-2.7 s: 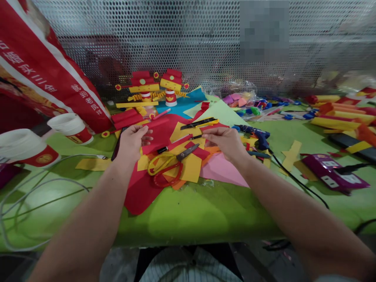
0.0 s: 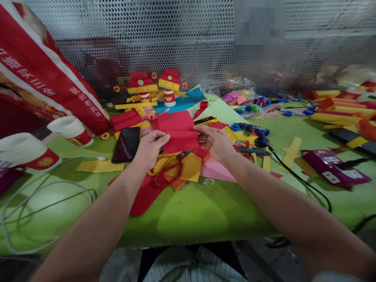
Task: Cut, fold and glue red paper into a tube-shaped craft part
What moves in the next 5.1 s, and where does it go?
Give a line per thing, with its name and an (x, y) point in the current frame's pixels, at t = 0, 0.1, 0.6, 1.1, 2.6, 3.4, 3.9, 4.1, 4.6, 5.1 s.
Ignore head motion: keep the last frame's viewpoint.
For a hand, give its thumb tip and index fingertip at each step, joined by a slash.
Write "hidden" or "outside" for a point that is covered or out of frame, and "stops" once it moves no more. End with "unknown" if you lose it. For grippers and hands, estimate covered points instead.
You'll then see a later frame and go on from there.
red paper sheet: (178, 132) (178, 131) (178, 129) (177, 124) (189, 130) (177, 136) (177, 126) (185, 127) stops
right hand: (200, 129)/(195, 129) (199, 129)/(195, 129) (194, 136)/(193, 129) (193, 137)/(193, 129) (204, 131)/(204, 121) (192, 148)/(184, 141) (196, 146)/(187, 140) (197, 147)/(197, 147) (199, 140)/(202, 145) (201, 139)/(203, 145)

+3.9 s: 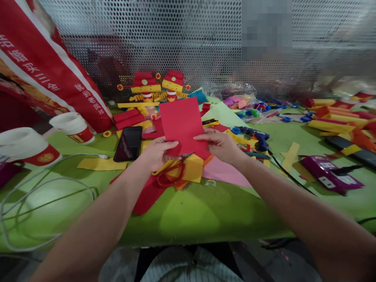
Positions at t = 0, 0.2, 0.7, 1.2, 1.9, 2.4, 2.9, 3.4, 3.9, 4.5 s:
red paper sheet: (183, 127) (190, 127) (192, 126) (192, 128) (191, 127) (192, 133) (192, 129) (192, 132) (192, 135) (196, 129)
left hand: (179, 145)/(180, 139) (183, 147)/(186, 143) (182, 137)/(184, 142) (194, 146)/(191, 147) (191, 146)/(189, 146) (191, 146)/(189, 148) (189, 147)/(188, 146) (187, 149)/(186, 146) (186, 148)/(185, 146) (180, 137)/(183, 142)
right hand: (200, 147)/(192, 141) (201, 148)/(201, 148) (204, 141)/(206, 147) (205, 140)/(207, 147) (206, 141)/(210, 138) (206, 141)/(207, 144) (207, 140)/(207, 141) (213, 144)/(204, 143) (210, 146)/(204, 138) (207, 145)/(207, 145)

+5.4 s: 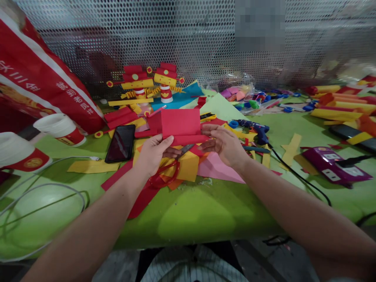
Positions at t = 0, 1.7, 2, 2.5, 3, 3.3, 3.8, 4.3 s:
red paper sheet: (182, 127) (177, 132) (184, 144) (192, 146) (192, 146) (192, 146) (190, 147) (186, 140)
right hand: (207, 131)/(203, 128) (196, 146)/(199, 147) (199, 142)/(202, 144) (201, 136)/(207, 140) (204, 134)/(207, 140) (203, 135)/(205, 137) (198, 140)/(202, 140) (196, 142)/(196, 138)

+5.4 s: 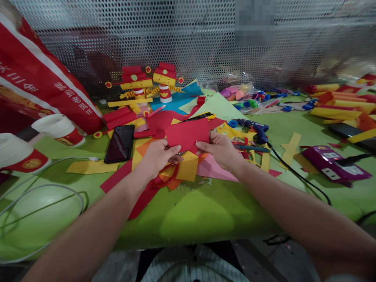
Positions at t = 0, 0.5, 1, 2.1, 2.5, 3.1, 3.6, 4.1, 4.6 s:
red paper sheet: (187, 136) (187, 136) (189, 137) (185, 135) (181, 133) (188, 138) (193, 146) (191, 143) (185, 132)
left hand: (184, 148)/(181, 148) (183, 148)/(181, 149) (184, 150)/(182, 149) (173, 145)/(171, 138) (174, 140)/(169, 137) (176, 144)/(173, 141) (173, 152)/(185, 148) (177, 152)/(183, 153) (180, 144)/(182, 140)
right hand: (193, 145)/(195, 141) (198, 138)/(202, 131) (212, 134)/(203, 128) (203, 143)/(198, 144) (196, 142)/(201, 143) (198, 139)/(204, 145) (201, 141)/(204, 142) (201, 137)/(205, 140) (204, 140)/(201, 134)

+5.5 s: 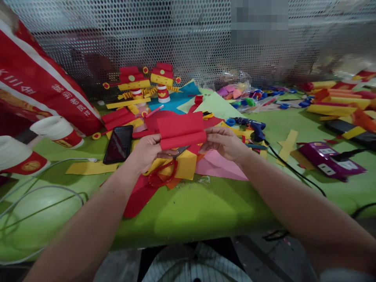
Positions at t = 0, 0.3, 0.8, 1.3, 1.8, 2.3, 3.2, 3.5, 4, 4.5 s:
red paper sheet: (182, 131) (185, 136) (184, 137) (183, 137) (183, 137) (179, 138) (178, 140) (179, 139) (181, 141) (182, 141)
left hand: (177, 144)/(179, 137) (179, 148)/(182, 140) (180, 150)/(181, 143) (179, 151)/(181, 148) (178, 149)/(178, 147) (175, 148)/(177, 143) (175, 151)/(177, 147) (175, 151)/(178, 146) (177, 154)/(179, 147) (178, 155)/(180, 149)
right hand: (204, 140)/(200, 137) (195, 143)/(199, 147) (194, 147)/(196, 147) (192, 151)/(191, 146) (192, 145)/(189, 145) (199, 138)/(198, 135) (203, 124)/(208, 137) (198, 132)/(199, 133) (194, 145)/(195, 146) (191, 147)/(196, 149)

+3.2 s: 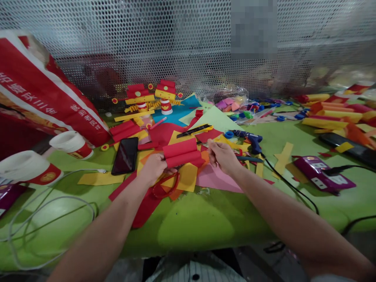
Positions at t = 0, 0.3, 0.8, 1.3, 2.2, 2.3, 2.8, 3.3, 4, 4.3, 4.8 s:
red paper sheet: (182, 154) (183, 153) (184, 155) (185, 155) (186, 153) (186, 153) (186, 154) (186, 152) (184, 145) (184, 145) (187, 150)
left hand: (179, 164)/(180, 159) (179, 164)/(181, 159) (181, 168)/(183, 161) (181, 168)/(184, 162) (181, 166)/(183, 161) (181, 165)/(183, 161) (183, 167)/(185, 158) (181, 164)/(184, 159) (181, 157)/(182, 156) (181, 157)/(183, 156) (183, 161)/(184, 160)
right hand: (204, 140)/(209, 152) (200, 148)/(201, 148) (196, 160)/(197, 160) (194, 161)/(198, 163) (194, 161)/(196, 159) (195, 161)/(196, 160) (195, 160)/(195, 159) (195, 159)/(195, 158) (199, 153)/(197, 154) (203, 146)/(200, 153) (201, 153)/(200, 153)

